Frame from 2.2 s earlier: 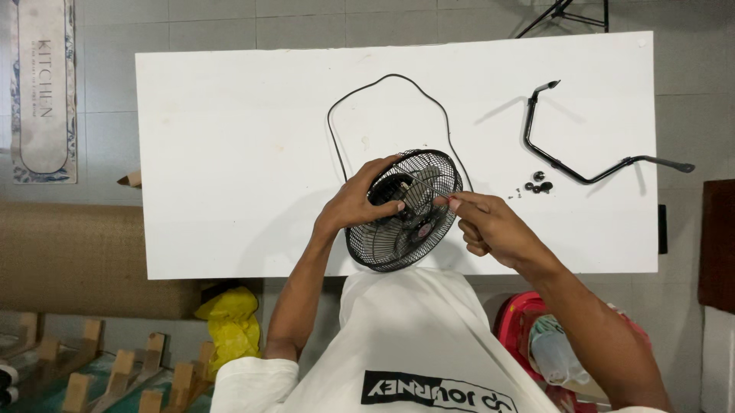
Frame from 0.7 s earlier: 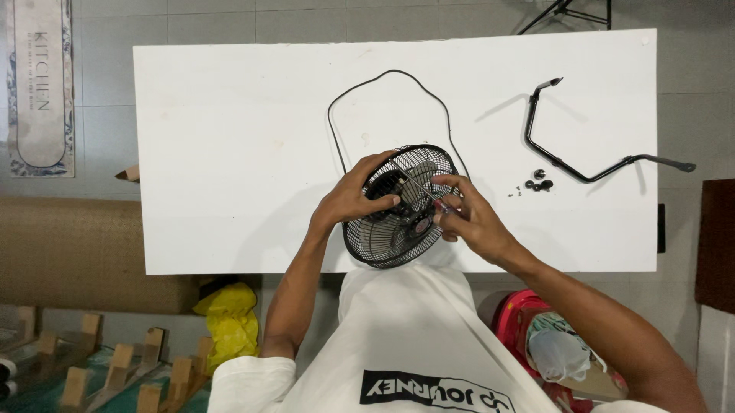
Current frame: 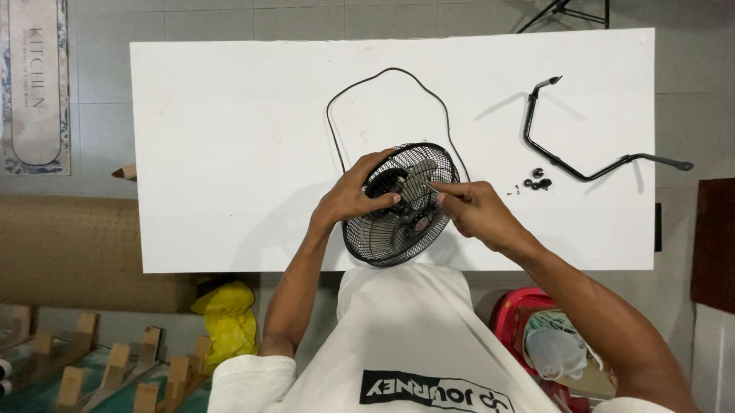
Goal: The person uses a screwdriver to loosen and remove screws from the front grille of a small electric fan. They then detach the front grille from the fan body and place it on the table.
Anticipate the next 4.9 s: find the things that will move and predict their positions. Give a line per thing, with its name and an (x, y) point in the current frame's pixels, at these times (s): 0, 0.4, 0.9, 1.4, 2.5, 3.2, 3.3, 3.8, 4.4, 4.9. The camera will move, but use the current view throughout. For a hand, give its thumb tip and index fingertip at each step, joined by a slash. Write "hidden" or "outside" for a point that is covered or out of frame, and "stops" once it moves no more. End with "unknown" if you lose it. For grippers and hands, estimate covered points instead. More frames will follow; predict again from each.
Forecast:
right hand: (442, 200)/(430, 184) (452, 211)/(429, 180) (449, 214)/(429, 181) (467, 169)/(441, 172) (450, 208)/(435, 180) (445, 218)/(429, 186) (444, 216)/(426, 183) (441, 196)/(426, 199) (464, 200)/(436, 174) (446, 202)/(445, 185)

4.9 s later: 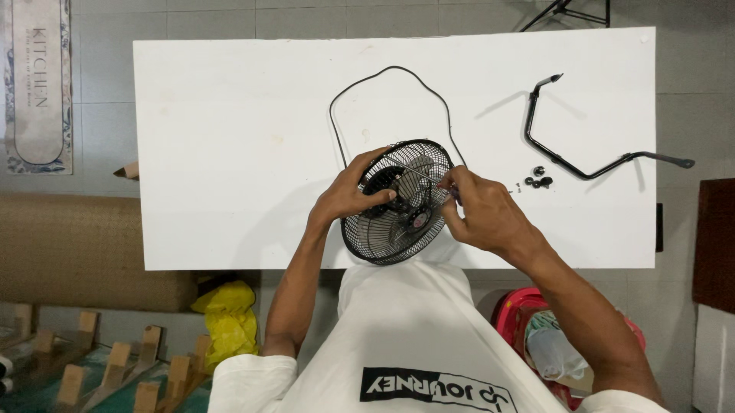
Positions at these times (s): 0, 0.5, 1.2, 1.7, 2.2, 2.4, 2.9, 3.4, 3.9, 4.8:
purple-handled screwdriver: (443, 189) (447, 186) (448, 180) (440, 190) (444, 190) (442, 193) (428, 184) (438, 192) (445, 191) (444, 191)
right hand: (447, 198)/(445, 181) (474, 176)/(469, 166) (459, 181)/(468, 164) (450, 197)/(441, 187) (442, 194)/(435, 184) (443, 201)/(438, 186) (461, 202)/(437, 177) (455, 214)/(436, 177) (460, 181)/(442, 204) (459, 201)/(431, 179)

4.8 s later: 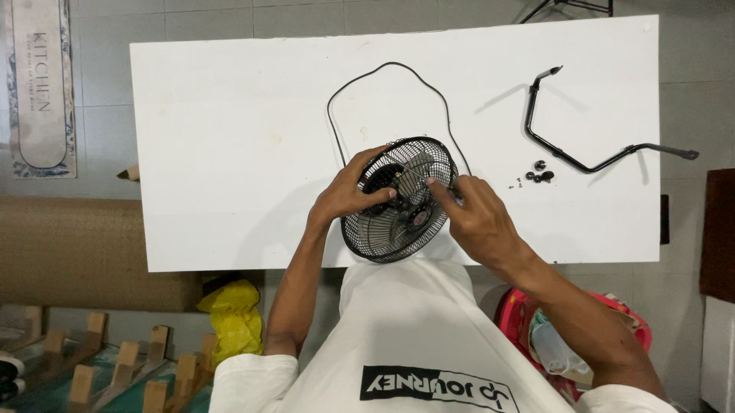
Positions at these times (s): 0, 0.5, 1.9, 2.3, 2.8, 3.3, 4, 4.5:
right hand: (458, 199)/(429, 177) (450, 180)/(454, 167) (440, 197)/(445, 191) (428, 195)/(447, 172) (445, 182)/(453, 171) (439, 189)/(455, 166) (449, 179)/(455, 174) (446, 189)/(459, 165)

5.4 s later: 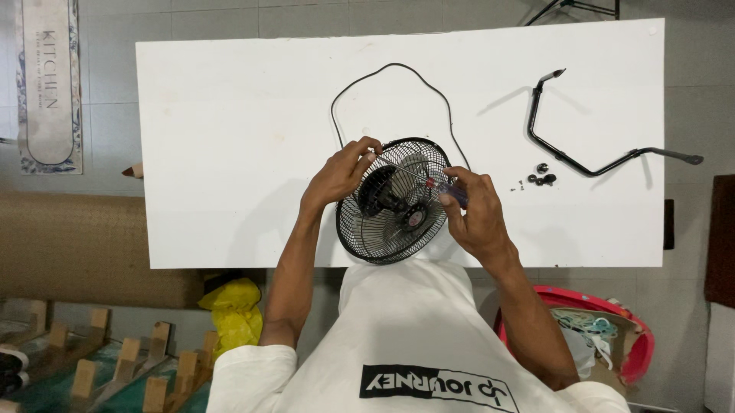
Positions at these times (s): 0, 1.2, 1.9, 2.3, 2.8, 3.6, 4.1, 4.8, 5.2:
purple-handled screwdriver: (432, 184) (433, 183) (427, 184) (427, 182) (424, 183) (423, 183) (423, 180) stops
right hand: (438, 194)/(449, 170) (441, 188)/(444, 172) (431, 198)/(433, 178) (437, 194)/(446, 159) (432, 191)/(441, 167) (429, 194)/(436, 168) (433, 193)/(438, 162) (431, 188)/(433, 169) (425, 188)/(427, 169)

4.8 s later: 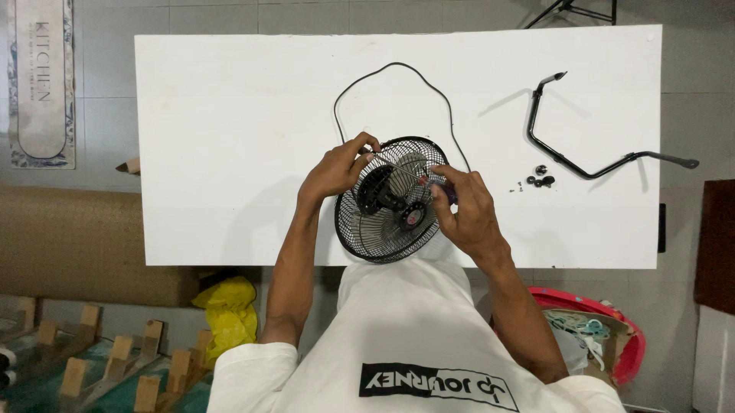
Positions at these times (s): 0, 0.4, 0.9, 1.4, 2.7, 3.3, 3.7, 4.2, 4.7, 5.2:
small black electric fan with wire grille: (393, 200) (391, 198) (389, 197) (391, 196) (388, 195) (386, 197) (382, 196) stops
purple-handled screwdriver: (423, 179) (421, 176) (429, 177) (467, 159) (446, 173) (463, 147) stops
small metal screw: hidden hidden hidden hidden hidden hidden (381, 161) (460, 184) (486, 192) (483, 201)
left hand: (372, 159)/(375, 151) (371, 154)/(373, 151) (366, 154)/(367, 154) (364, 151)/(365, 149) (356, 144)/(355, 161) (356, 146)/(354, 165) (345, 146)/(351, 164) (335, 145)/(340, 164) (328, 148)/(334, 166) (322, 148)/(331, 165)
right hand: (434, 187)/(437, 168) (428, 187)/(431, 167) (438, 185)/(441, 170) (479, 177)/(480, 161) (454, 170)/(459, 160) (358, 165)/(359, 155) (384, 159)/(384, 151) (481, 157)/(446, 149) (518, 165)/(487, 147) (510, 176)/(478, 137)

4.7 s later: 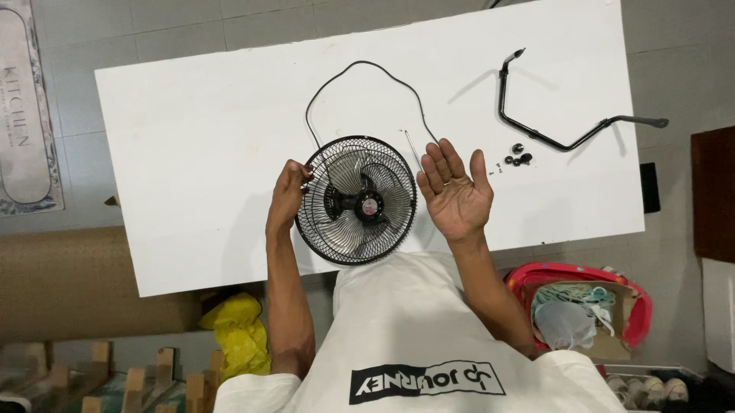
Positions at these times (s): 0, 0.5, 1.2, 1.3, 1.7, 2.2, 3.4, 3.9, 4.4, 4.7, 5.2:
small metal screw: (452, 185) (449, 196) (455, 197) (463, 194) (490, 180) (515, 168) (509, 172) stops
left hand: (295, 162)/(306, 177) (290, 162)/(303, 177) (313, 174)/(300, 176) (315, 177)/(300, 174) (321, 181)/(303, 168) (325, 176)/(313, 165) (328, 172)/(316, 159) (330, 177)/(314, 168) (335, 204)/(310, 193) (339, 203)/(315, 178) (342, 200)/(322, 174)
right hand: (479, 154)/(443, 142) (469, 168)/(434, 133) (470, 156)/(436, 151) (456, 162)/(438, 165) (478, 182)/(473, 172) (522, 162)/(521, 167) (413, 180)/(422, 166) (404, 176)/(416, 162) (404, 180)/(414, 157) (405, 184)/(415, 157) (406, 186)/(417, 158)

